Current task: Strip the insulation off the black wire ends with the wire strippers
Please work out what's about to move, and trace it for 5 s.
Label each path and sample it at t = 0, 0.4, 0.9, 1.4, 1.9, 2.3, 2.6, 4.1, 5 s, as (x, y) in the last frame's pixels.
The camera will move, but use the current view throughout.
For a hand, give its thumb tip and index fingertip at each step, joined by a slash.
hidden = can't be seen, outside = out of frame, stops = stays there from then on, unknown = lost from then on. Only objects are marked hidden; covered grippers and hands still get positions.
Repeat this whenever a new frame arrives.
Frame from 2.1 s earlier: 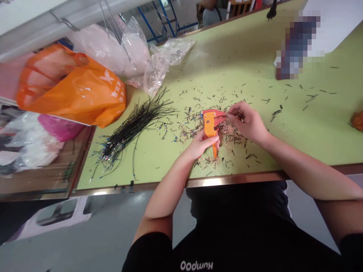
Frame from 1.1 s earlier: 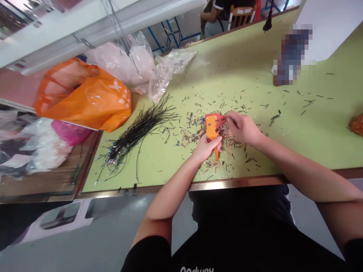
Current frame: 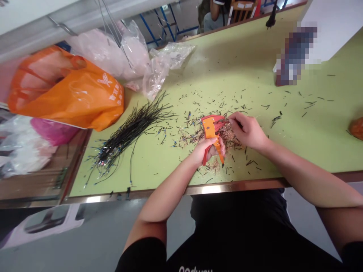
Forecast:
orange and red wire stripper: (211, 133) (212, 134) (211, 133) (180, 124) (202, 133) (208, 135) (209, 135) (207, 130) (212, 132)
short black wire: (232, 119) (230, 121) (230, 120) (248, 107) (229, 119) (221, 132) (221, 133) (225, 118) (228, 120)
left hand: (218, 139)/(220, 145) (221, 138)/(218, 147) (220, 135)/(214, 148) (186, 124)/(191, 138) (203, 134)/(212, 144) (208, 137)/(216, 149) (210, 137)/(216, 150) (202, 126)/(214, 138) (208, 133)/(216, 136)
right hand: (230, 121)/(231, 126) (230, 123)/(232, 128) (230, 122)/(232, 129) (247, 106)/(244, 112) (232, 120)/(229, 125) (218, 134)/(216, 137) (217, 134)/(215, 139) (227, 119)/(225, 124) (228, 122)/(227, 122)

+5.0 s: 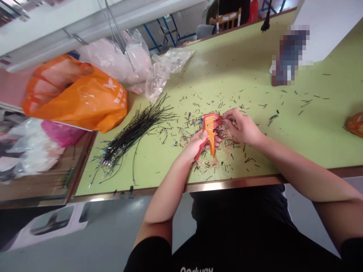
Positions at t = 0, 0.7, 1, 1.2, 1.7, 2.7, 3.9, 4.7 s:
orange and red wire stripper: (210, 131) (210, 133) (211, 133) (211, 133) (209, 133) (179, 123) (208, 133) (208, 134)
short black wire: (226, 119) (228, 122) (227, 123) (227, 123) (228, 122) (255, 98) (220, 129) (219, 130)
left hand: (207, 131)/(215, 135) (205, 130)/(215, 138) (207, 131)/(217, 139) (209, 132)/(216, 141) (211, 133)/(214, 144) (167, 116)/(186, 130) (195, 121)/(217, 138) (197, 122)/(214, 141)
right hand: (226, 121)/(225, 121) (224, 123)/(229, 122) (226, 124)/(230, 122) (225, 125)/(230, 123) (228, 124)/(232, 132) (256, 95)/(253, 101) (220, 130)/(217, 135) (218, 132)/(216, 136)

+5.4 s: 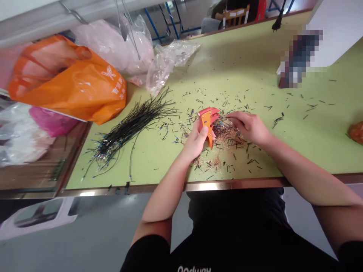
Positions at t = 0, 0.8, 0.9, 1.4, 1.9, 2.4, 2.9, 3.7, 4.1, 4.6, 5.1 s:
orange and red wire stripper: (208, 124) (212, 130) (214, 131) (206, 128) (207, 128) (210, 129) (209, 130) (211, 132) (211, 131) stops
left hand: (207, 126)/(211, 122) (213, 129)/(217, 134) (215, 129)/(216, 135) (207, 123)/(210, 133) (206, 125)/(211, 133) (211, 130)/(215, 131) (211, 129)/(214, 132) (223, 133)/(215, 138) (204, 119)/(214, 141) (203, 118)/(216, 139) (199, 120)/(215, 138)
right hand: (233, 119)/(227, 118) (229, 124)/(230, 122) (228, 125)/(229, 122) (284, 80)/(300, 58) (232, 119)/(226, 120) (232, 124)/(227, 129) (235, 124)/(229, 128) (232, 118)/(232, 129) (232, 119)/(230, 129) (226, 123)/(227, 133) (239, 116)/(235, 126)

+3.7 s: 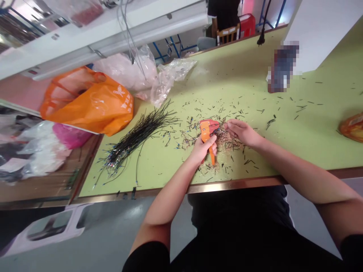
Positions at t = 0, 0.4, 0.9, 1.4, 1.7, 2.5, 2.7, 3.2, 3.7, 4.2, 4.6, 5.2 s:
orange and red wire stripper: (207, 135) (207, 135) (207, 134) (205, 133) (204, 132) (205, 132) (203, 133) (206, 131) (209, 131) (221, 132) (207, 127) (208, 130)
short black wire: (226, 123) (223, 124) (221, 125) (225, 121) (225, 120) (223, 120) (221, 122) (222, 121) (225, 111) (226, 105) (231, 101) (228, 120)
left hand: (218, 135)/(212, 141) (200, 124)/(211, 144) (200, 123)/(213, 142) (195, 126)/(211, 140) (194, 125)/(210, 141) (212, 137)/(214, 134) (212, 135)/(211, 138) (212, 134)/(212, 135) (211, 132)/(216, 134) (220, 140)/(225, 140) (212, 136)/(216, 135) (208, 138)/(216, 139)
right hand: (225, 122)/(226, 131) (224, 123)/(224, 132) (220, 127)/(222, 136) (229, 119)/(228, 129) (228, 120)/(230, 129) (225, 121)/(226, 130) (224, 122)/(225, 130) (224, 121)/(224, 129) (229, 114)/(227, 122) (229, 114)/(227, 120) (235, 110)/(230, 115) (232, 121)/(228, 126)

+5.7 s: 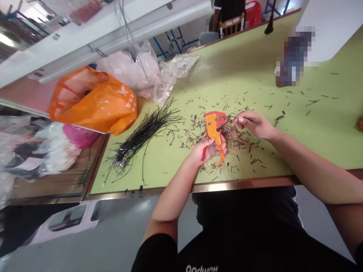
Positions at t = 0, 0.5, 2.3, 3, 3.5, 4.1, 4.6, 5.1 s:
short black wire: (234, 119) (232, 120) (224, 132) (224, 131) (227, 116) (231, 118) (232, 122) (233, 123)
left hand: (214, 139)/(222, 141) (219, 139)/(220, 146) (218, 143)/(225, 148) (220, 137)/(217, 148) (214, 136)/(221, 136) (219, 141)/(228, 141) (219, 141)/(224, 145) (223, 144)/(221, 147)
right hand: (238, 121)/(234, 126) (235, 122)/(232, 128) (223, 132)/(223, 141) (220, 132)/(223, 140) (235, 118)/(226, 118) (232, 123)/(231, 121) (234, 124)/(233, 123) (231, 127)/(231, 123)

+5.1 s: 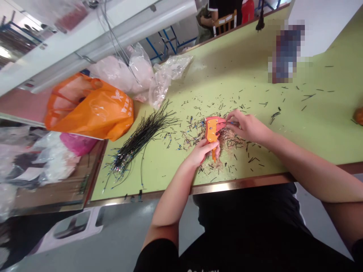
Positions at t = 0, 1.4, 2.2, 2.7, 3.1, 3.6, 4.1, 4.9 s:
orange and red wire stripper: (212, 134) (211, 133) (205, 130) (206, 132) (213, 136) (213, 136) (213, 136) (203, 127)
short black wire: (228, 122) (229, 122) (229, 120) (224, 127) (223, 133) (222, 134) (222, 134) (225, 117)
left hand: (219, 144)/(217, 148) (217, 142)/(217, 149) (200, 131)/(203, 145) (207, 139)/(216, 147) (211, 148)/(226, 150) (215, 147)/(222, 152) (217, 143)/(218, 154) (209, 136)/(213, 135)
right hand: (226, 127)/(227, 122) (230, 124)/(228, 131) (235, 113)/(241, 127) (225, 130)/(224, 139) (221, 134)/(222, 141) (219, 135)/(219, 142) (219, 134)/(218, 141) (231, 119)/(224, 121)

